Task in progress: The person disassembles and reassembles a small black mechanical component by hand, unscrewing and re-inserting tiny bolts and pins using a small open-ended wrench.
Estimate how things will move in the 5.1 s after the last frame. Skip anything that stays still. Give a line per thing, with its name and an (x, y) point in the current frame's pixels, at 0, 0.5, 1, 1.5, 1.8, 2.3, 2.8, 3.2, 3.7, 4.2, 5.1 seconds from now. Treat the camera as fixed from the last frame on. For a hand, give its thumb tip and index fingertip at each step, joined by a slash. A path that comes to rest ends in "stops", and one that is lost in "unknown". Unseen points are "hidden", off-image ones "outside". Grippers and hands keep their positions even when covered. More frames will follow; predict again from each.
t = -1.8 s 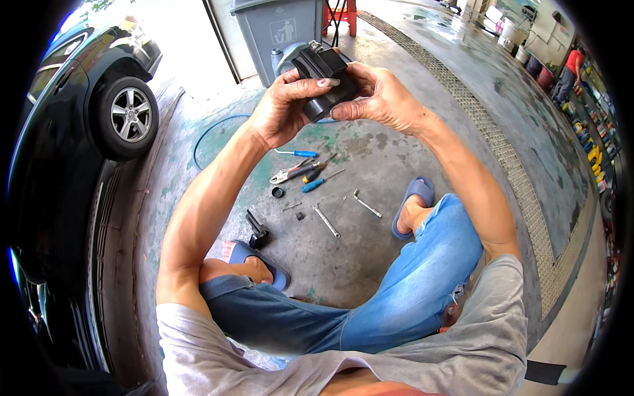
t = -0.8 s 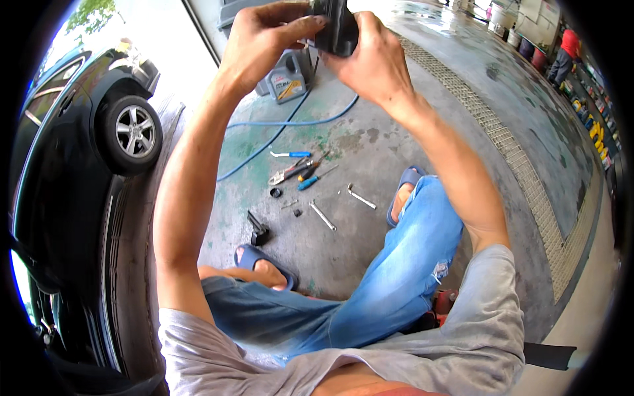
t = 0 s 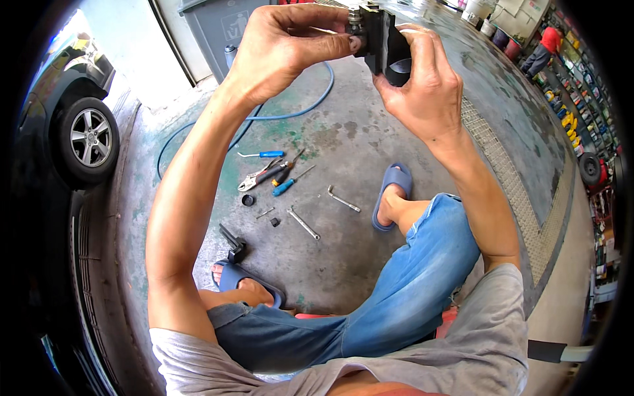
black pedal-like mechanical component with ribbed pad: (382, 42) (388, 44) (397, 49) (394, 50) (390, 51) stops
left hand: (349, 47)/(350, 29) (348, 33)/(348, 16) (345, 61)/(359, 36) (345, 50)/(359, 28) (338, 44)/(347, 31) (333, 44)/(344, 33) (332, 47)/(344, 35) (330, 49)/(345, 36) (329, 50)/(344, 37) (335, 55)/(349, 36) (329, 59)/(345, 39)
right hand: (380, 70)/(397, 32) (385, 65)/(409, 32) (392, 60)/(418, 40) (389, 62)/(415, 41) (386, 65)/(410, 43) (383, 69)/(407, 45) (383, 70)/(407, 44) (386, 65)/(407, 43) (388, 64)/(409, 41) unknown

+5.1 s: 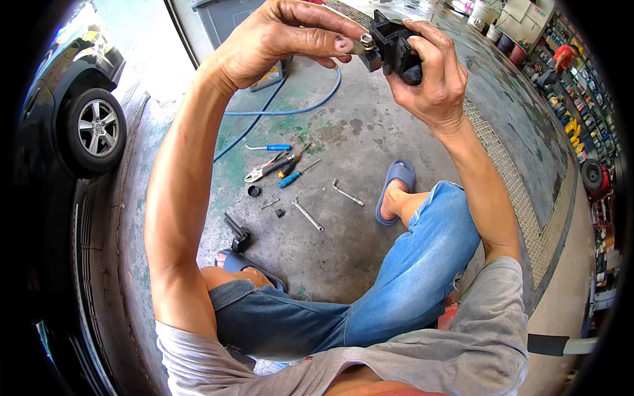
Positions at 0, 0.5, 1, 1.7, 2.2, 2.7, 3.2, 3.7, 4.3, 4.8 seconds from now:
black pedal-like mechanical component with ribbed pad: (391, 47) (392, 47) (391, 47) (390, 47) (388, 48) (383, 48) (378, 50) stops
left hand: (338, 48)/(352, 32) (338, 49)/(351, 33) (337, 49)/(352, 33) (341, 45)/(353, 33) (341, 45)/(352, 32) (347, 39)/(353, 28) (344, 31)/(349, 27) (340, 34)/(346, 30) stops

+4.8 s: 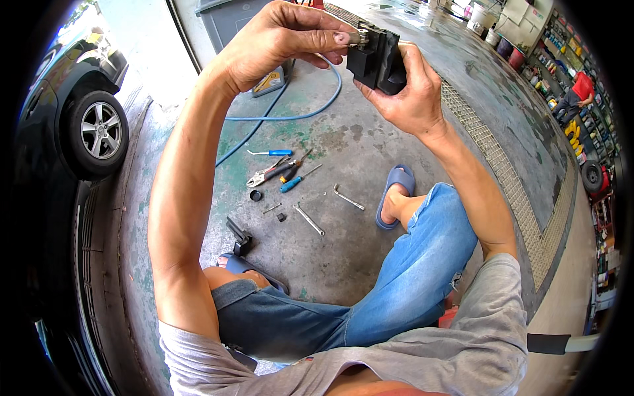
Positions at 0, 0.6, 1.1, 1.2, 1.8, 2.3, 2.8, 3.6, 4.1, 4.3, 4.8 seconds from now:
black pedal-like mechanical component with ribbed pad: (375, 57) (375, 58) (372, 59) (374, 60) (373, 59) (358, 51) (308, 46) (337, 78) (329, 51) (335, 68) (316, 145)
left hand: (339, 41)/(347, 36) (340, 41)/(347, 37) (337, 39)/(345, 37) (338, 39)/(346, 37) (336, 25)/(345, 31) (321, 29)/(329, 26) (319, 61)/(349, 14) (358, 104)/(353, 73) (363, 74)/(347, 47) (364, 98)/(344, 69) (348, 165)/(323, 132)
right hand: (361, 82)/(383, 46) (361, 82)/(382, 47) (358, 84)/(380, 48) (355, 84)/(380, 49) (351, 86)/(374, 50) (340, 90)/(353, 45) (299, 109)/(296, 41) (338, 116)/(337, 77) (374, 66)/(371, 48) (374, 55)/(374, 44) (366, 155)/(357, 141)

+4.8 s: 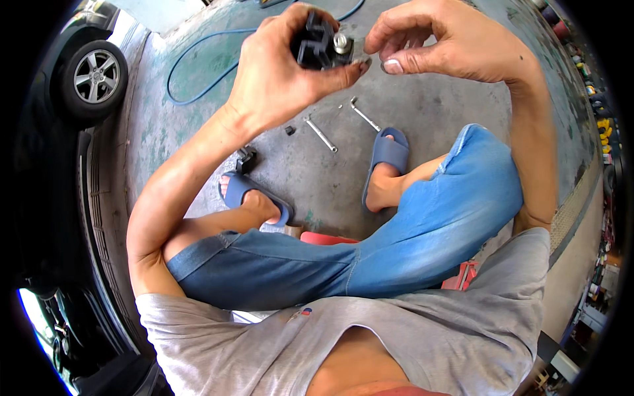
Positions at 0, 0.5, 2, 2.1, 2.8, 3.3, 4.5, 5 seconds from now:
black pedal-like mechanical component with ribbed pad: (321, 46) (324, 34) (322, 25) (321, 25) (322, 25) (320, 25) (335, 46) (333, 49)
left hand: (364, 73)/(332, 30) (357, 54)/(322, 18) (352, 48)/(319, 10) (352, 49)/(319, 10) (354, 49)/(321, 10) (355, 50)/(324, 10) outside/(364, 32) outside/(365, 37)
right hand: (391, 61)/(379, 44) (368, 39)/(358, 24) (363, 36)/(351, 15) (362, 36)/(351, 15) (360, 35)/(350, 15) (359, 37)/(348, 16) (367, 3)/(363, 6) (368, 4)/(362, 2)

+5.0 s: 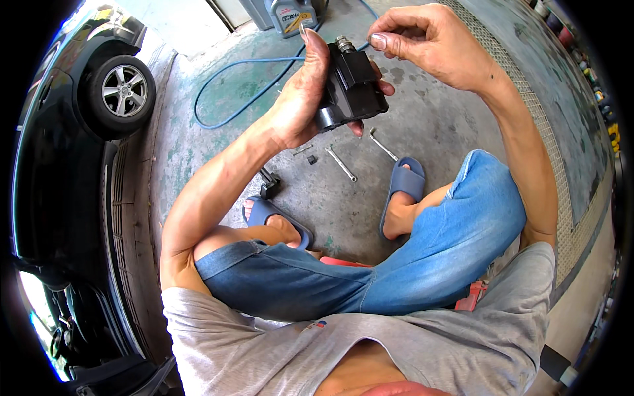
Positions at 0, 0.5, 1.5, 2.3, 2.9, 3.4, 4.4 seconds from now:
left hand: (300, 30)/(379, 72) (294, 28)/(377, 71) (286, 29)/(370, 53) (284, 29)/(376, 49) (296, 25)/(382, 54) (303, 25)/(378, 63) (301, 24)/(376, 66)
right hand: (380, 42)/(374, 39) (380, 46)/(374, 40) (356, 52)/(353, 38) (352, 47)/(351, 42) stops

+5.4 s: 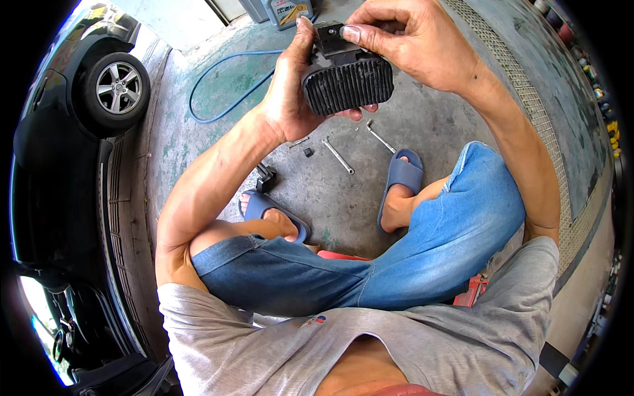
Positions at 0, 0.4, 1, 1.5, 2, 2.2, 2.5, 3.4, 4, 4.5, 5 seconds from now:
black pedal-like mechanical component with ribbed pad: (344, 70) (344, 70) (343, 70) (343, 69) (343, 70) (343, 70) (343, 69) (328, 51) (348, 61) (348, 61) (342, 60)
left hand: (295, 15)/(371, 52) (295, 15)/(371, 53) (293, 18)/(369, 50) (295, 18)/(369, 51) (295, 16)/(368, 50) (292, 15)/(369, 51) (297, 13)/(373, 54) (368, 69)/(360, 56) (369, 95)/(357, 77) (358, 93)/(346, 61) (356, 89)/(333, 55)
right hand: (347, 34)/(348, 37) (347, 34)/(348, 37) (349, 34)/(348, 35) (348, 35)/(348, 35) (349, 35)/(349, 36) (349, 35)/(349, 33) (350, 35)/(351, 33) (370, 45)/(355, 28) (371, 45)/(353, 28) (376, 52)/(355, 33) (362, 56)/(342, 34)

